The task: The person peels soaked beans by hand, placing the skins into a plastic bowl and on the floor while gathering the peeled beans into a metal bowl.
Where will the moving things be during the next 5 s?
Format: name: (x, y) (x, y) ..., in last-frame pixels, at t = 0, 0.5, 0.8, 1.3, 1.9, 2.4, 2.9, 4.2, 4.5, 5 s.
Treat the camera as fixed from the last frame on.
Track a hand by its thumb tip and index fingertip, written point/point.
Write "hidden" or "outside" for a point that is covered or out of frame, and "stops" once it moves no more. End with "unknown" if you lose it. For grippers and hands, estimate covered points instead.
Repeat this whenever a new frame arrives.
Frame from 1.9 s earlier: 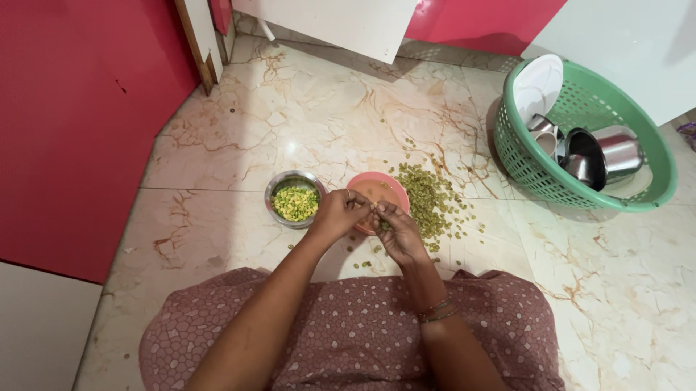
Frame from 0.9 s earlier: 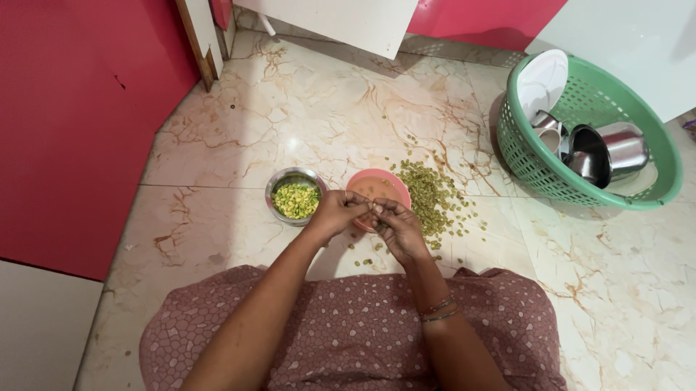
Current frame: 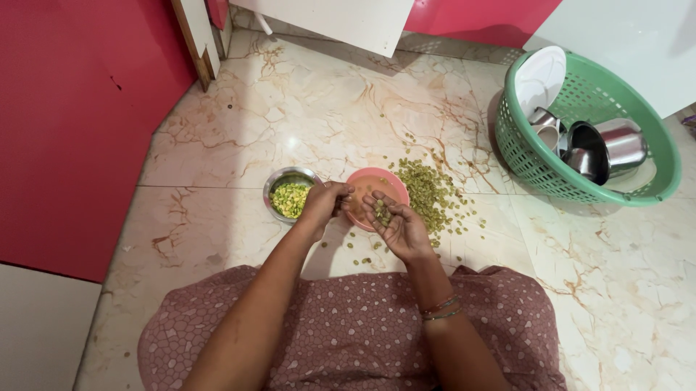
left hand: (345, 189)/(351, 193) (350, 192)/(355, 194) (353, 193)/(356, 196) (364, 208)/(363, 206) (361, 210)/(361, 208) (364, 208)/(366, 209) (344, 191)/(353, 195) (348, 194)/(355, 195) stops
right hand: (391, 206)/(374, 193) (388, 210)/(367, 199) (386, 203)/(369, 197) (378, 206)/(368, 193) (375, 210)/(374, 207) (378, 210)/(374, 204) (388, 211)/(386, 206) (386, 209)/(377, 196) (386, 210)/(375, 195) (388, 215)/(380, 198)

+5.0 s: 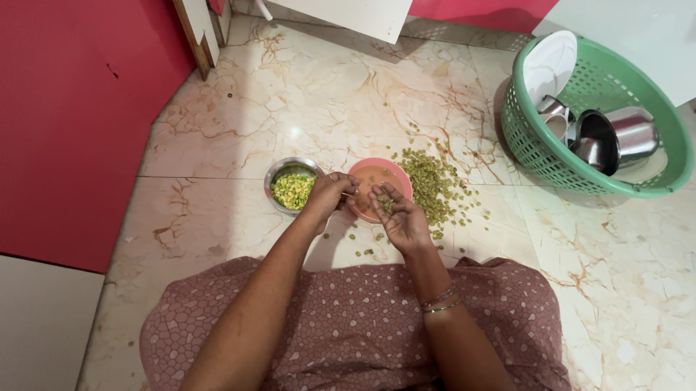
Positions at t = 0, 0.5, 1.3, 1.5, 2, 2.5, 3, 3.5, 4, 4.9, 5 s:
handful of soaked green beans: hidden hidden hidden hidden (365, 209) (372, 206) (376, 194) (376, 208) (380, 208) (417, 205) (422, 208)
left hand: (352, 182)/(357, 185) (289, 151)/(299, 159) (304, 156)/(305, 156) (304, 153)/(307, 152) (306, 153)/(310, 153) (307, 156)/(311, 157) (351, 187)/(351, 187) (360, 195)/(358, 191) (362, 195)/(365, 193) (353, 191)/(359, 202) (353, 190)/(356, 206)
right hand: (391, 204)/(383, 187) (445, 198)/(442, 189) (371, 206)/(376, 200) (366, 216)/(373, 214) (365, 213)/(356, 207) (366, 207)/(364, 202) (375, 181)/(369, 182) (373, 194)/(369, 190) (379, 191)/(370, 187) (419, 188)/(410, 185) (430, 189)/(421, 192)

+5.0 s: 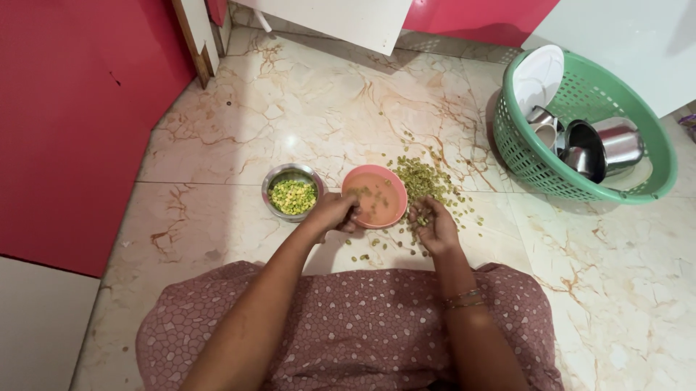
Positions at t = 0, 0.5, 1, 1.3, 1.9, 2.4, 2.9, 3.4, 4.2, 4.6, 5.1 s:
handful of soaked green beans: (422, 216) (410, 223) (385, 223) (384, 227) (381, 230) (382, 231) (427, 221) (422, 215) (412, 215) (408, 222) (386, 226)
left hand: (355, 198)/(358, 214) (363, 213)/(361, 206) (368, 208)/(363, 207) (367, 209)/(363, 211) (365, 211)/(364, 213) (365, 216)/(363, 217) (353, 201)/(355, 211) (347, 200)/(354, 204) (359, 201)/(358, 207) (362, 203)/(362, 209) (368, 204)/(364, 208)
right hand: (429, 198)/(421, 201) (407, 208)/(403, 207) (380, 206)/(377, 208) (379, 210)/(377, 209) (376, 214)/(371, 208) (377, 215)/(373, 216) (433, 199)/(433, 206) (427, 209)/(417, 197) (413, 214)/(409, 196) (408, 202)/(403, 202) (378, 211)/(376, 208)

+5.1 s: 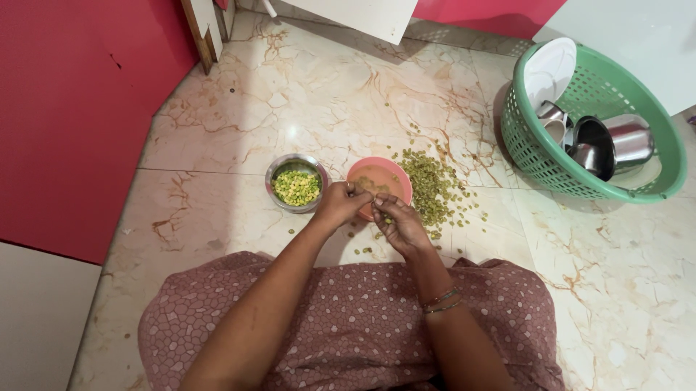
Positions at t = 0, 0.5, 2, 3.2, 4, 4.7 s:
handful of soaked green beans: (387, 218) (386, 221) (411, 211) hidden (437, 214) (421, 212)
left hand: (369, 196)/(365, 200) (369, 201)/(366, 204) (368, 199)/(365, 204) (368, 206)/(370, 204) (354, 194)/(361, 197) (366, 195)/(368, 202)
right hand: (380, 203)/(378, 200) (380, 206)/(376, 201) (414, 194)/(406, 184) (383, 207)/(378, 201) (448, 203)/(439, 197) (426, 204)/(420, 189)

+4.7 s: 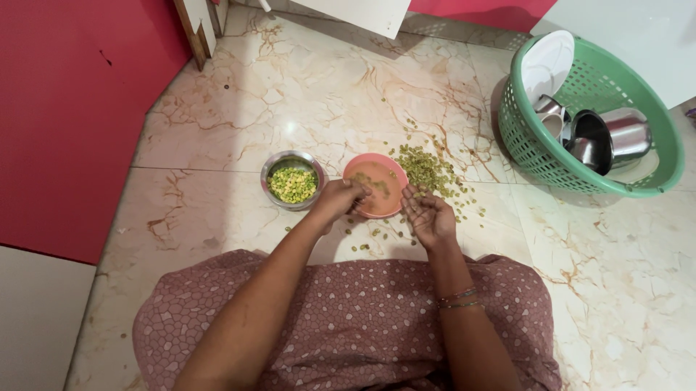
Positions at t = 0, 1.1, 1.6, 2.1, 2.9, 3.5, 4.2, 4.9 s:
handful of soaked green beans: (419, 206) (386, 211) hidden hidden hidden hidden (415, 203) (411, 203)
left hand: (363, 190)/(366, 198) (382, 199)/(374, 195) (375, 198)/(373, 193) (373, 195)/(370, 192) (371, 198)/(372, 200) (334, 165)/(334, 170) (318, 146)/(318, 150) (322, 149)/(322, 151)
right hand: (424, 199)/(418, 184) (393, 196)/(385, 197) (389, 200)/(387, 193) (385, 196)/(383, 190) (385, 198)/(381, 194) (411, 197)/(408, 192) (428, 199)/(411, 188) (412, 213)/(406, 187)

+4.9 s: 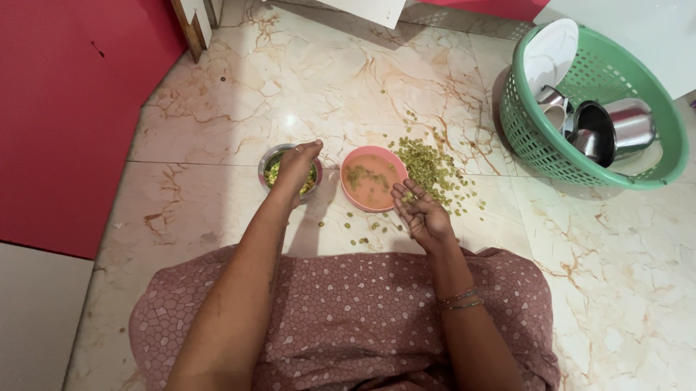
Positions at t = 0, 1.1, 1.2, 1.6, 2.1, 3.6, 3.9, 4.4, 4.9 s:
handful of soaked green beans: (359, 174) (359, 174) (359, 174) (355, 174) (356, 186) (385, 181) (371, 191) (364, 201) (366, 200)
left hand: (319, 144)/(320, 145) (301, 141)/(305, 130) (300, 138)/(304, 127) (303, 134)/(308, 124) (308, 136)/(314, 126) (341, 167)/(342, 164) (351, 174)/(348, 172) (349, 182)/(347, 183) (351, 183)/(350, 184)
right hand: (411, 207)/(405, 181) (402, 186)/(402, 177) (381, 188)/(377, 178) (351, 183)/(359, 165) (353, 192)/(352, 189) (389, 164)/(383, 163) (368, 172)/(366, 170) (362, 183)/(358, 179) (364, 185)/(359, 179)

